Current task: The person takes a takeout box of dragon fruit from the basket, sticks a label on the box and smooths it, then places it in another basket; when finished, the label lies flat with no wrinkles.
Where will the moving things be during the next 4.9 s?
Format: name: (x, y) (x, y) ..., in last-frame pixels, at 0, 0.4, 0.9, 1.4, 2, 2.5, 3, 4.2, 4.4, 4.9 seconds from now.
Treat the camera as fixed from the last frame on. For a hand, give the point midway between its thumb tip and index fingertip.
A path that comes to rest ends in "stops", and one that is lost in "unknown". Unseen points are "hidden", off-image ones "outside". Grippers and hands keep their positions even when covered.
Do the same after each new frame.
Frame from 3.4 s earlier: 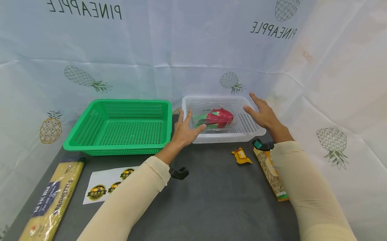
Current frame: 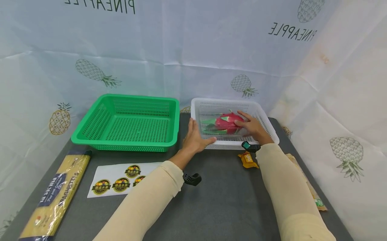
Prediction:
clear plastic takeout box of dragon fruit: (221, 121) (221, 120) (230, 119) (240, 116) (245, 115) (248, 116) (242, 123) (232, 147) (231, 152) (225, 160)
right hand: (238, 116) (241, 113) (254, 112) (264, 110) (269, 108) (274, 107) (271, 110) (264, 136) (263, 142) (260, 152)

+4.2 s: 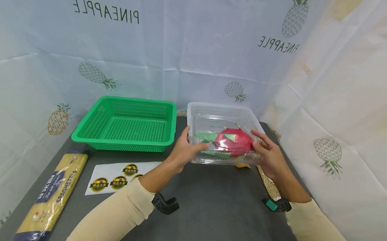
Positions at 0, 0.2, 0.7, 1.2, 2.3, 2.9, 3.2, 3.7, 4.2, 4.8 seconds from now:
clear plastic takeout box of dragon fruit: (224, 141) (223, 145) (219, 153) (214, 162) (203, 181) (202, 184) stops
left hand: (201, 135) (199, 139) (192, 148) (187, 158) (177, 179) (174, 182) stops
right hand: (253, 136) (252, 141) (250, 151) (246, 161) (232, 180) (232, 180) (236, 173) (232, 159) (223, 159) (219, 162)

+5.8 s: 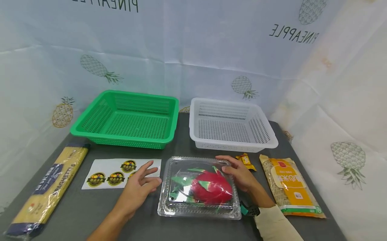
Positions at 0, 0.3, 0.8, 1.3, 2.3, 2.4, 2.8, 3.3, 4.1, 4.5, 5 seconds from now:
round black and gold label sticker: (128, 166) (128, 166) (128, 166) (128, 166) (128, 166) (128, 166) (128, 166) (128, 167) (127, 166) (127, 165) (136, 164)
left hand: (156, 172) (149, 168) (138, 162) (127, 156) (121, 163) (122, 163) (126, 164) (127, 166) (126, 165) (123, 164) (129, 162)

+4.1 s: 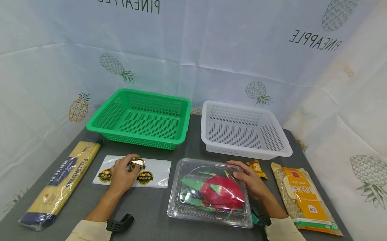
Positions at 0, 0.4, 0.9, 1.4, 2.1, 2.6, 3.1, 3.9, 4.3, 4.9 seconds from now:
round black and gold label sticker: (137, 164) (138, 163) (148, 163) (157, 163) (175, 167) (194, 174) (210, 179) stops
left hand: (137, 163) (134, 162) (140, 160) (149, 161) (168, 166) (188, 173) (205, 178) (209, 180) stops

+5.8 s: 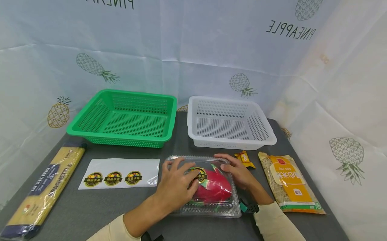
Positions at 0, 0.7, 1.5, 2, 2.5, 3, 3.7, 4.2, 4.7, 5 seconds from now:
left hand: (198, 178) (203, 185) (197, 179) (205, 188) (203, 188) (183, 171) (146, 150) (119, 137) (93, 123) (78, 117)

